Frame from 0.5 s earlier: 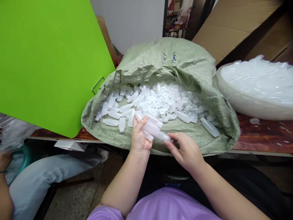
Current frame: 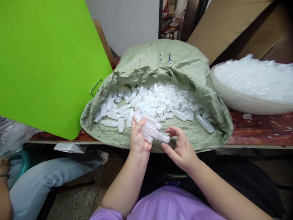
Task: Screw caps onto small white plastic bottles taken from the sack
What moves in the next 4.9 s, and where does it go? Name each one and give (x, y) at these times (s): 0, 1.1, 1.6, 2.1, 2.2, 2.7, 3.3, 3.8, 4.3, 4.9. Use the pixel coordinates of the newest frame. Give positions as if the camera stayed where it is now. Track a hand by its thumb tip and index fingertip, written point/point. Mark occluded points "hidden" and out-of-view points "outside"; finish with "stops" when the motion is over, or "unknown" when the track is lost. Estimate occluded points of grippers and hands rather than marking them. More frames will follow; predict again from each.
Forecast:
bunch of small white plastic bottles: (145, 127) (139, 123) (142, 132) (146, 140) (145, 140) (152, 140) (153, 140) (155, 140) (154, 139) (156, 146)
small white plastic bottle: (157, 134) (175, 145) hidden hidden hidden hidden hidden hidden hidden hidden
small white plastic bottle: (152, 122) (142, 116) (147, 125) (150, 131) (150, 131) (158, 132) (159, 133) (161, 133) (161, 134) (166, 143)
small white bottle cap: hidden hidden hidden hidden hidden (172, 141) (170, 140) (173, 141) (172, 140) (178, 154)
left hand: (145, 119)/(138, 111) (140, 118)/(137, 113) (143, 122)/(137, 116) (145, 128)/(140, 123) (144, 128)/(140, 124) (153, 130)/(143, 121) (155, 131)/(146, 122) (157, 131)/(145, 121) (157, 132)/(142, 120) (161, 141)/(149, 122)
right hand: (165, 140)/(165, 136) (186, 151)/(181, 145) (187, 162)/(184, 161) (171, 116)/(169, 116) (172, 118)/(170, 116) (172, 146)/(170, 135) (171, 145)/(168, 140) (172, 136)/(167, 140) (172, 138)/(169, 137) (174, 153)/(180, 162)

